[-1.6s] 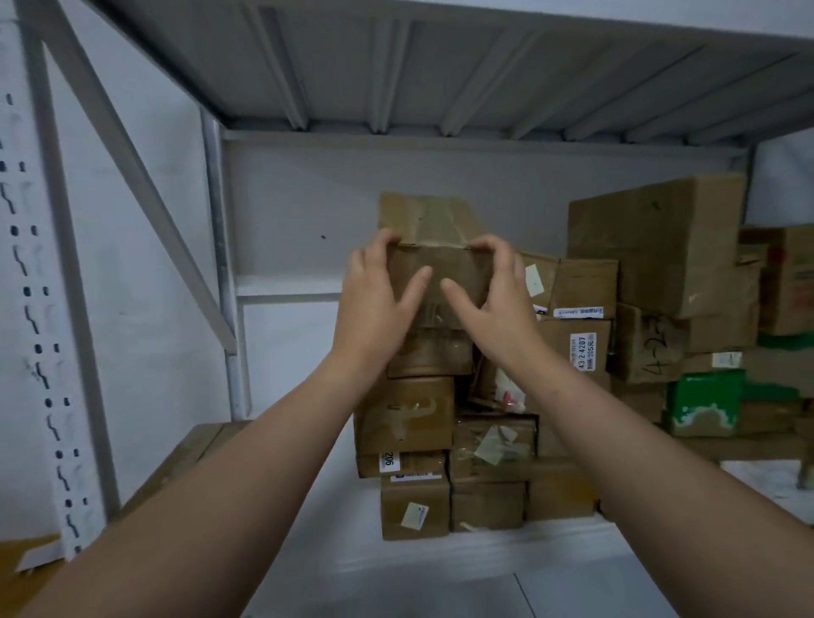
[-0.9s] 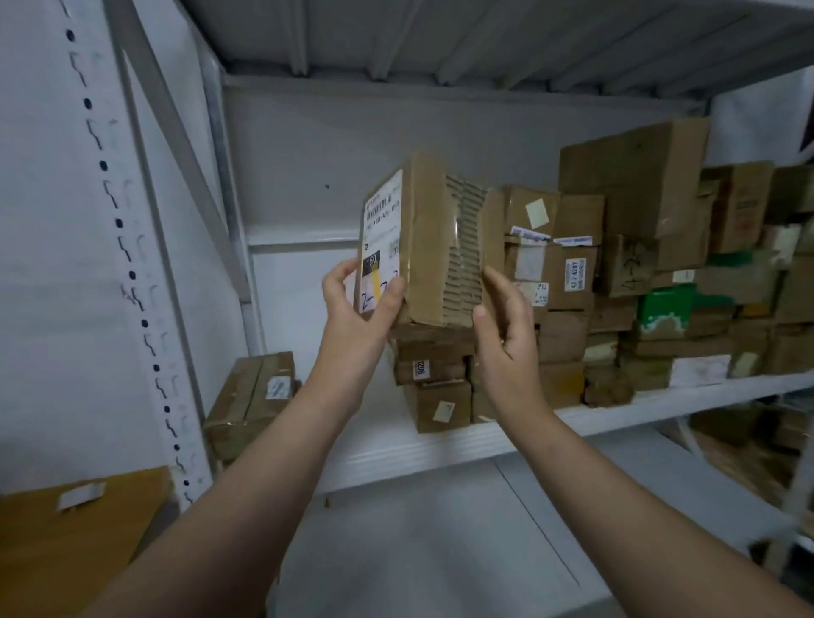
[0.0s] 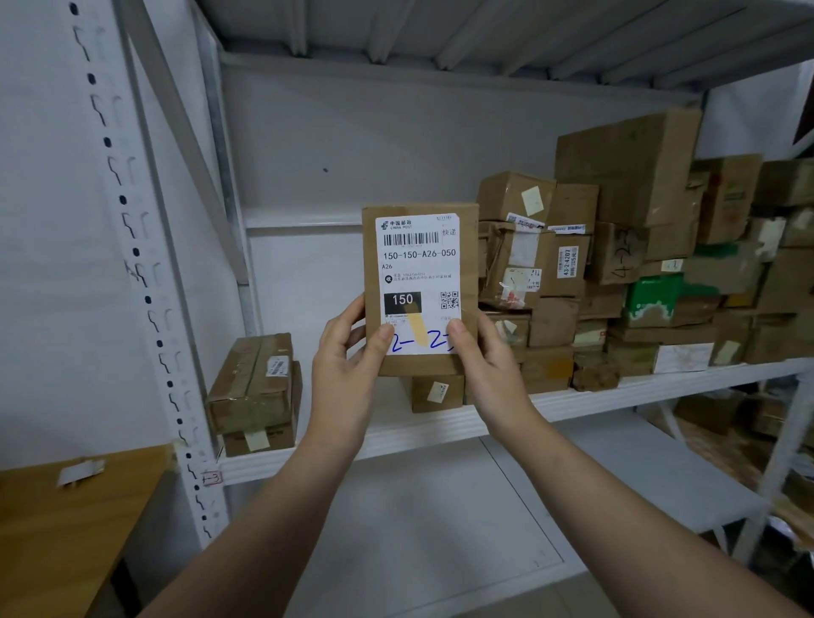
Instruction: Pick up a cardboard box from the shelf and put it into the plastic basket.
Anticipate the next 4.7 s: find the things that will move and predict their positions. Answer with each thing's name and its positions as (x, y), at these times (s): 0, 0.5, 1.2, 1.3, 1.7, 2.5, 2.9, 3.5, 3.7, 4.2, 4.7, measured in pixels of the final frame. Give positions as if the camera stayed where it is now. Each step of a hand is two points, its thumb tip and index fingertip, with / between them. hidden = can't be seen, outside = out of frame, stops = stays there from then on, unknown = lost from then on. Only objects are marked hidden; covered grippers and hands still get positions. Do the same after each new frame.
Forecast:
left hand: (389, 323)/(371, 289) (339, 392)/(309, 328) (220, 355)/(227, 318) (220, 353)/(229, 317) (249, 343)/(250, 311) (437, 242)/(424, 219) (425, 241)/(422, 237) (388, 266)/(379, 237) (379, 269)/(370, 238) (333, 278)/(282, 217) (201, 254)/(189, 215)
right hand: (444, 318)/(446, 301) (344, 355)/(368, 313) (265, 354)/(266, 296) (264, 348)/(261, 293) (290, 337)/(281, 293) (472, 250)/(483, 223) (470, 242)/(477, 238) (437, 260)/(467, 218) (430, 262)/(456, 218) (353, 257)/(381, 216) (243, 260)/(277, 213)

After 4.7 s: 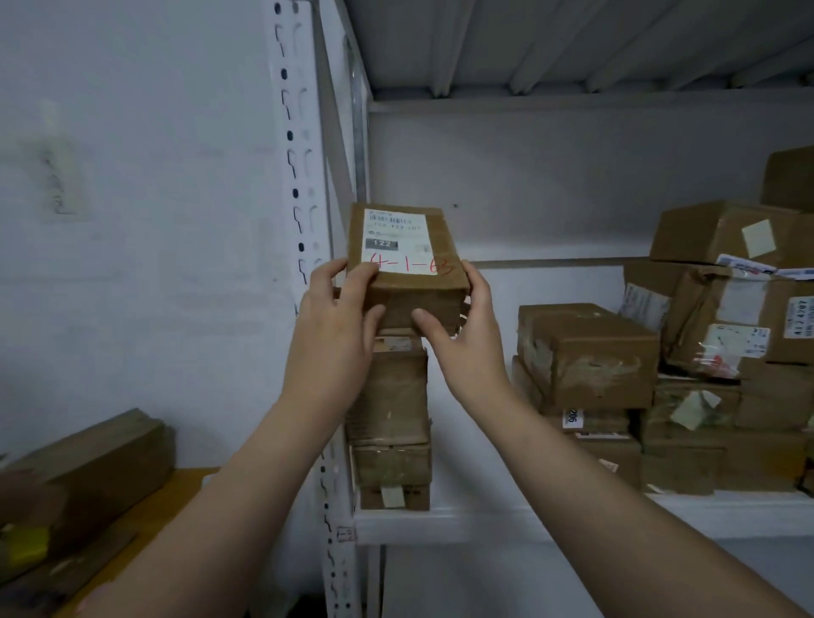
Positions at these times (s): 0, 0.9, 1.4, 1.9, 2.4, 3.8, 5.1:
left hand: (376, 306)/(368, 264) (477, 373)/(475, 333) (601, 371)/(572, 317) (552, 356)/(553, 342) (603, 376)/(544, 341) (610, 398)/(567, 359) unknown
right hand: (414, 312)/(451, 260) (493, 360)/(494, 330) (651, 360)/(659, 322) (663, 366)/(672, 343) (652, 375)/(636, 335) (680, 378)/(695, 352) unknown

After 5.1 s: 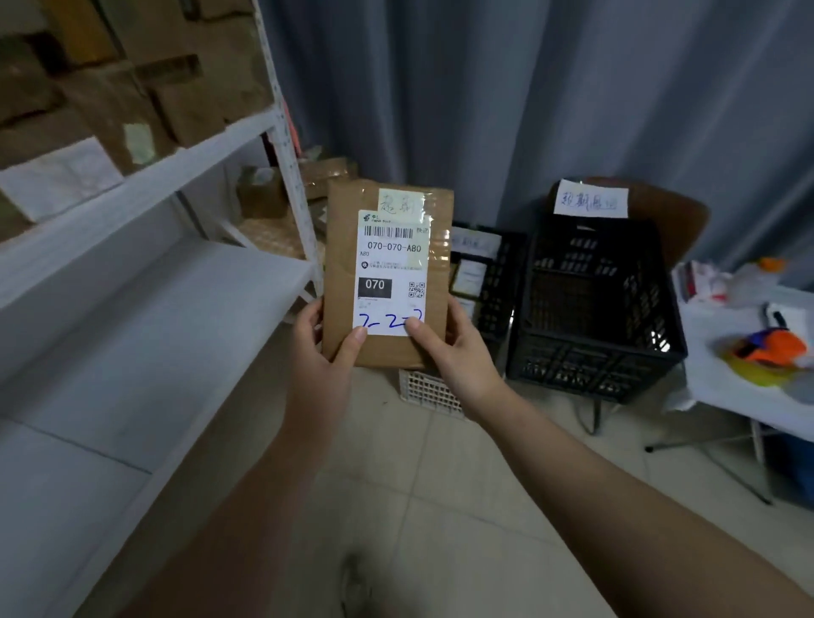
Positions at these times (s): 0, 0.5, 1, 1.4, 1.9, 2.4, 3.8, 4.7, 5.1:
left hand: (362, 326)/(333, 295) (416, 235)/(399, 212) (436, 236)/(420, 221) (428, 280)/(421, 264) (429, 308)/(423, 291) (428, 304)/(423, 287) (447, 285)/(429, 268) (432, 308)/(425, 295) (429, 326)/(435, 301)
right hand: (404, 321)/(428, 293) (445, 224)/(459, 216) (473, 252)/(477, 238) (463, 280)/(474, 278) (457, 305)/(465, 304) (459, 302)/(464, 304) (471, 281)/(462, 293) (456, 308)/(469, 309) (445, 321)/(460, 315)

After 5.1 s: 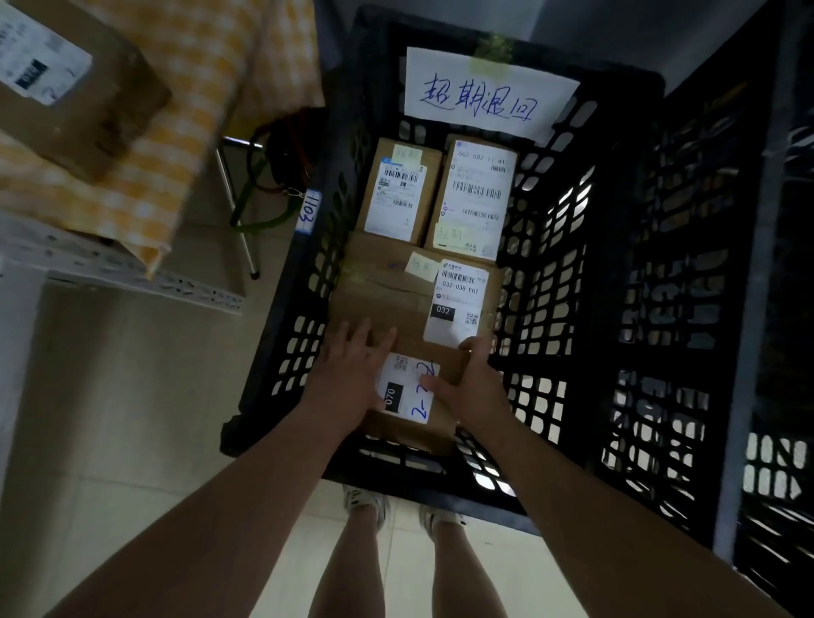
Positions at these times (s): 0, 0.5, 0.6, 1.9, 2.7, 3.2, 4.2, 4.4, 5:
left hand: (385, 398)/(391, 317) (369, 381)/(386, 321) (365, 377)/(384, 319) unknown

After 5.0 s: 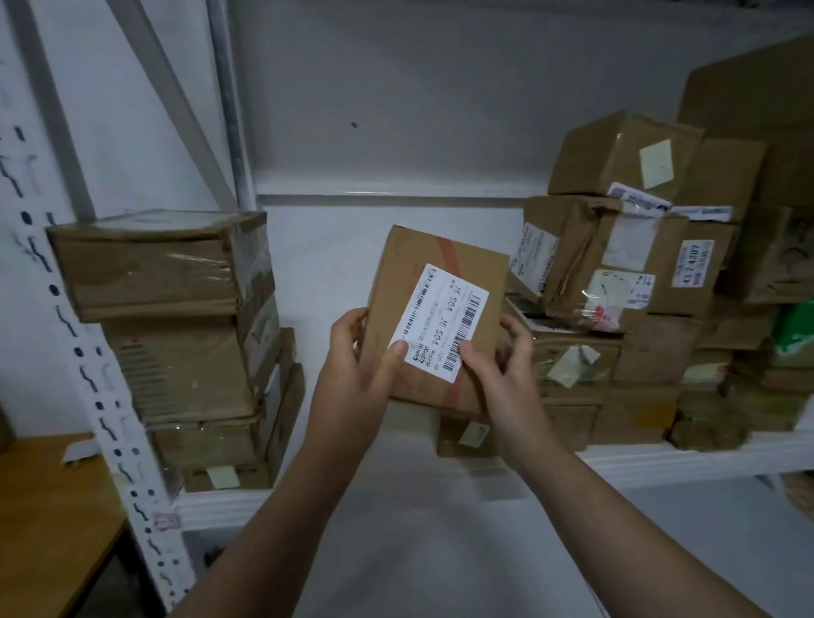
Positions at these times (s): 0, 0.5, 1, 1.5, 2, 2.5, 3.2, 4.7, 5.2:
left hand: (406, 340)/(377, 304) (357, 464)/(359, 411) (350, 450)/(349, 415) (466, 403)/(460, 388) (432, 420)/(432, 408) (421, 402)/(426, 366) (353, 416)/(348, 382) (614, 199)/(602, 140) (657, 130)/(636, 100)
right hand: (460, 346)/(494, 308) (376, 422)/(385, 399) (391, 438)/(384, 426) (508, 427)/(512, 403) (488, 408)/(488, 412) (474, 405)/(487, 365) (418, 411)/(440, 358) (662, 212)/(692, 156) (683, 139)/(683, 115)

